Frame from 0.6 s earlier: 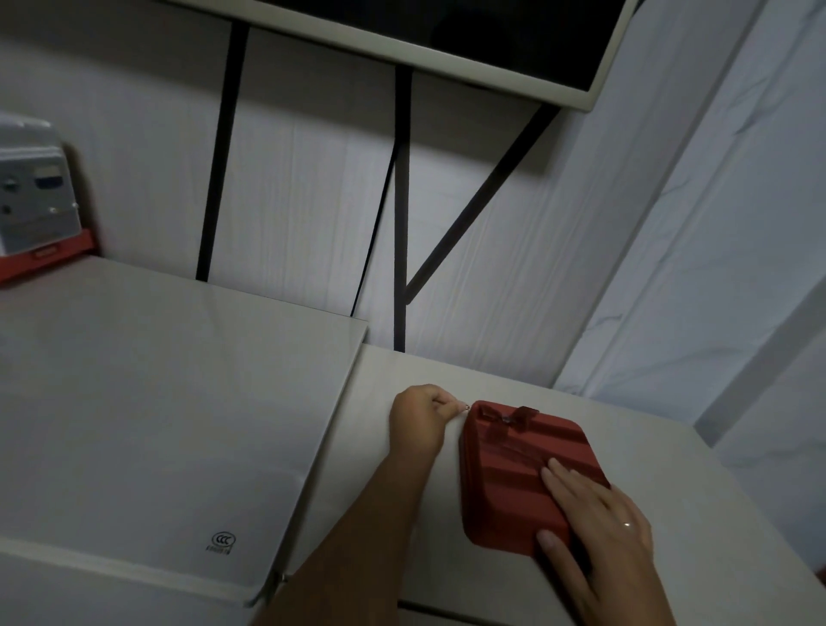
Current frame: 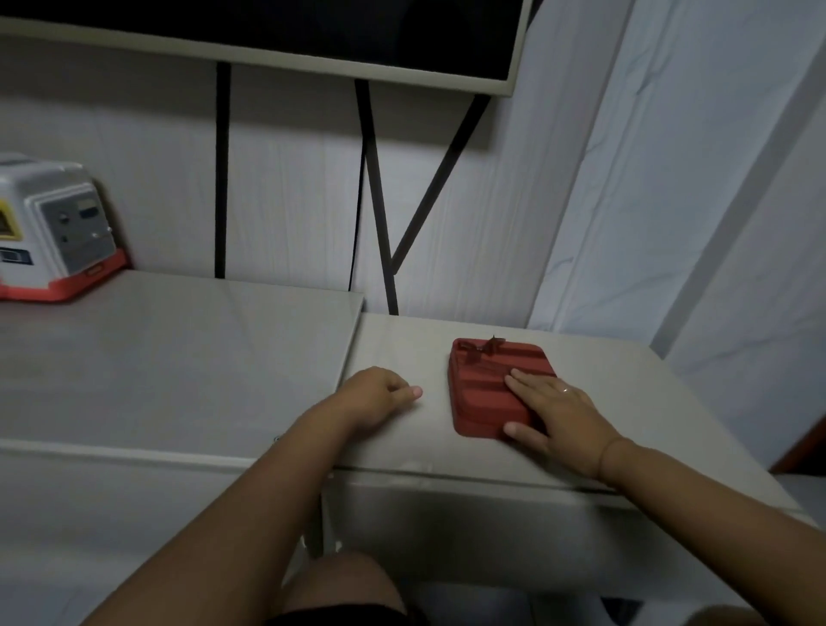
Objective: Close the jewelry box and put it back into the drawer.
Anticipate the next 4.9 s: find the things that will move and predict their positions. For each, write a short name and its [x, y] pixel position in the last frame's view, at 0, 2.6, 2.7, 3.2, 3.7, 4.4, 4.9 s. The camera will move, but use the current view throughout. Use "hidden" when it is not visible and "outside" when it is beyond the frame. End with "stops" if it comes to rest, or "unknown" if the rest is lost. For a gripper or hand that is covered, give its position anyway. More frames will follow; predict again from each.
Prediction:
red jewelry box: [499, 385] [499, 385] [499, 385] [499, 389] [504, 415] [483, 593] [486, 615]

